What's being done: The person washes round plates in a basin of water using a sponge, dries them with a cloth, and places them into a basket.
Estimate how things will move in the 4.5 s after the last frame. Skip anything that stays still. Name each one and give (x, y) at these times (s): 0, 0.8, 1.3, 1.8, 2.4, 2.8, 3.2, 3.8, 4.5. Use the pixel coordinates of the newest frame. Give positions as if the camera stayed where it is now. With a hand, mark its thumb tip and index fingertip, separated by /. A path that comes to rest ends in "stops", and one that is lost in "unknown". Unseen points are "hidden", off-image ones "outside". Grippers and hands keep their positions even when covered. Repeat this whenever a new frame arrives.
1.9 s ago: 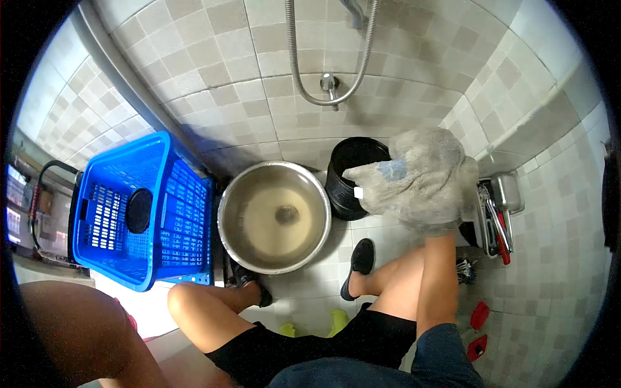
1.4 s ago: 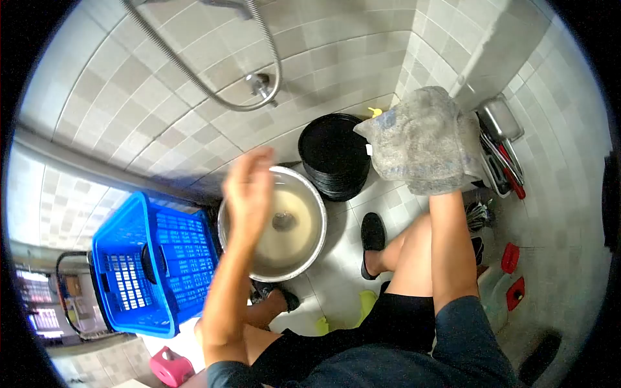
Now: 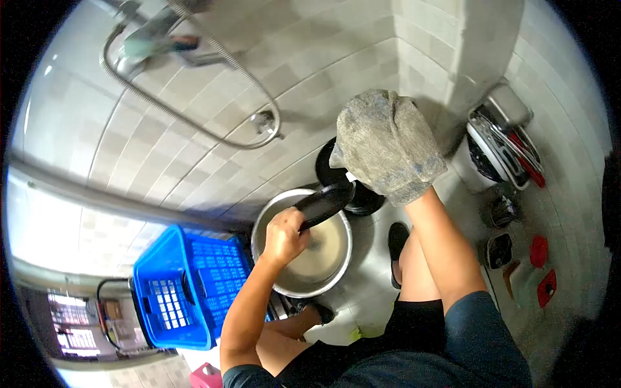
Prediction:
grey cloth: (386, 145) (234, 273) (259, 251) (257, 254) (254, 269) (266, 259) (240, 243) (288, 232) (267, 241)
round black plate: (323, 205) (248, 291) (220, 254) (242, 278) (249, 285) (226, 259) (219, 257) (260, 264) (247, 222)
left hand: (304, 228)/(301, 221) (244, 276)/(238, 263) (199, 286)/(195, 269) (220, 285)/(214, 288) (230, 286)/(229, 274) (198, 281)/(199, 269) (195, 270)/(201, 259) (235, 270)/(238, 263) (225, 256)/(246, 245)
right hand: (372, 138)/(360, 122) (236, 279)/(234, 252) (242, 229)/(247, 219) (242, 249)/(244, 230) (240, 268)/(241, 247) (262, 244)/(261, 237) (248, 266)/(250, 255) (274, 209)/(284, 207) (268, 241)/(263, 231)

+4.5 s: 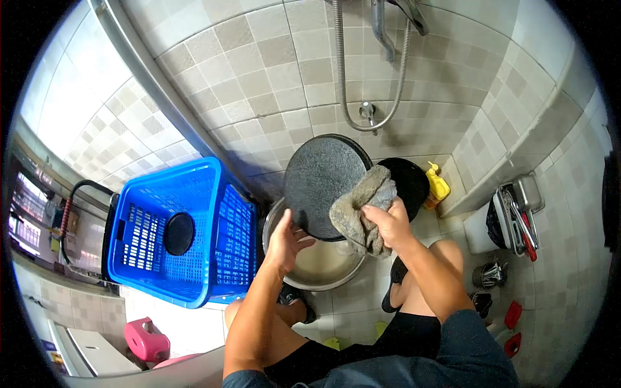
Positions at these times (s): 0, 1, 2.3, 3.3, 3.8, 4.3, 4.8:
grey cloth: (362, 209) (333, 229) (353, 206) (377, 234) (374, 234) (375, 239) (361, 236)
round black plate: (328, 186) (314, 216) (335, 242) (226, 190) (143, 218) (168, 235) (175, 240)
left hand: (286, 210)/(299, 211) (308, 240)/(312, 229) (319, 268)/(327, 246) (211, 235)/(216, 206) (147, 220)/(146, 218) (173, 234)/(170, 243) (179, 240)/(178, 246)
right hand: (365, 209)/(361, 198) (329, 251)/(321, 231) (338, 226)/(339, 219) (378, 220)/(373, 211) (377, 216)/(376, 207) (378, 222)/(378, 215) (364, 221)/(367, 218)

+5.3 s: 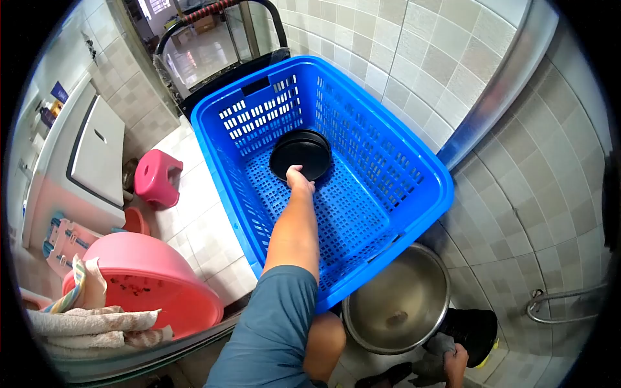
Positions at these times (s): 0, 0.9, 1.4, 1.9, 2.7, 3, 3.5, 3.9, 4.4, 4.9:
grey cloth: (435, 358) (490, 363) (497, 385) outside outside outside outside outside outside (504, 367)
round black plate: (477, 335) (477, 335) (477, 335) (477, 335) (477, 335) (477, 335) (477, 335) (479, 347) (474, 354) (468, 326)
left hand: (300, 165)/(300, 166) (450, 129)/(446, 123) (510, 368)/(509, 368) outside outside (471, 370)/(479, 365) (462, 352)/(468, 351) (466, 364)/(469, 362) (473, 362)/(476, 363) (454, 347)/(463, 337)
right hand: (451, 353)/(452, 350) (496, 378)/(505, 360) outside/(511, 377) outside/(501, 384) outside outside outside outside outside/(521, 386) (504, 368)/(509, 349)

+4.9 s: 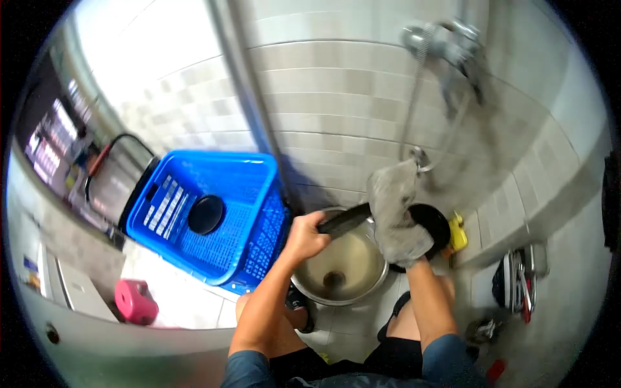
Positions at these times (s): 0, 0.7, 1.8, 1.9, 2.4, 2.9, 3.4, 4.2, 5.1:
grey cloth: (397, 213) (328, 213) (337, 218) (329, 215) (360, 203) (341, 223) (342, 200) (376, 227) (375, 208)
round black plate: (347, 219) (305, 215) (308, 186) (307, 185) (332, 201) (301, 174) (342, 190) (346, 195) (339, 182)
left hand: (327, 234)/(326, 224) (292, 230)/(289, 219) (277, 200)/(278, 186) (277, 203)/(280, 186) (307, 204)/(307, 194) (271, 187)/(277, 176) (313, 203)/(316, 198) (301, 203)/(308, 188) (305, 203)/(295, 200)
right hand: (390, 212)/(387, 201) (340, 188)/(337, 180) (348, 200)/(350, 206) (348, 197)/(343, 193) (368, 183)/(364, 185) (362, 207)/(354, 209) (327, 233)/(325, 204) (383, 189)/(371, 189) (354, 212)/(357, 214)

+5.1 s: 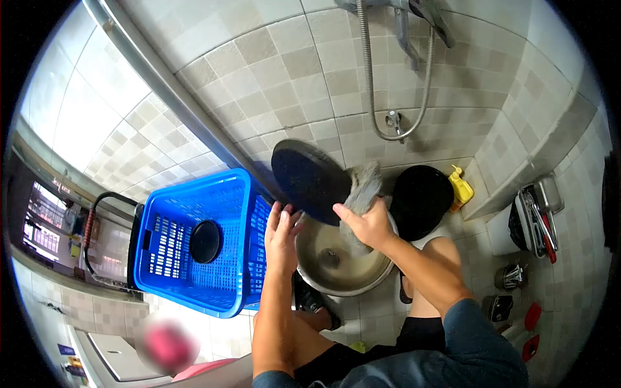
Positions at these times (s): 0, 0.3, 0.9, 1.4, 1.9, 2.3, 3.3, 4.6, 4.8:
grey cloth: (361, 199) (328, 227) (362, 241) (341, 239) (334, 223) (355, 237) (376, 231) (355, 229) (356, 229)
round black plate: (311, 182) (298, 212) (336, 244) (311, 226) (350, 257) (318, 230) (167, 222) (201, 246) (201, 246)
left hand: (285, 214)/(277, 210) (294, 238)/(295, 212) (320, 268)/(328, 240) (289, 256)/(291, 226) (318, 273)/(326, 245) (294, 256)/(297, 228) (165, 250)/(163, 235) (205, 249)/(205, 249) (203, 249)/(205, 247)
right hand: (338, 210)/(343, 211) (329, 259)/(320, 243) (350, 212)/(352, 206) (355, 257)/(352, 252) (334, 242)/(326, 234) (372, 248)/(364, 246) (381, 204)/(365, 192) (353, 213)/(348, 206) (354, 214)/(349, 207)

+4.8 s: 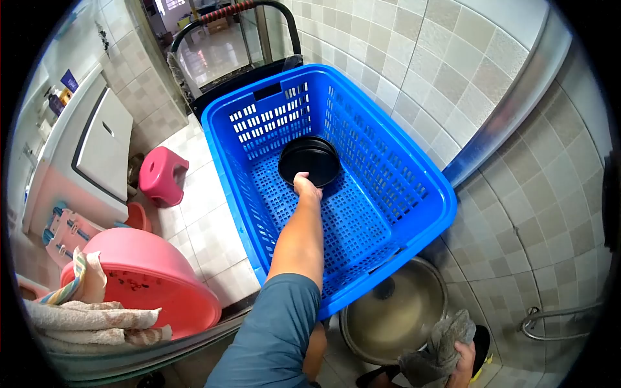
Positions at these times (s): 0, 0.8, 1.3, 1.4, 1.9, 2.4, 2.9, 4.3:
grey cloth: (442, 349) (473, 362) outside outside outside outside outside (451, 345)
round black plate: (310, 166) (325, 176) stops
round black plate: (479, 345) (479, 345) (479, 345) (479, 345) (479, 345) (479, 345) (479, 345) (405, 320)
left hand: (307, 171)/(307, 169) (377, 125)/(372, 116) (507, 385)/(528, 359) outside/(525, 369) unknown
right hand: (460, 344)/(457, 328) (497, 371)/(496, 355) outside/(514, 379) outside/(513, 381) outside/(512, 373) outside outside (459, 338)/(466, 329)

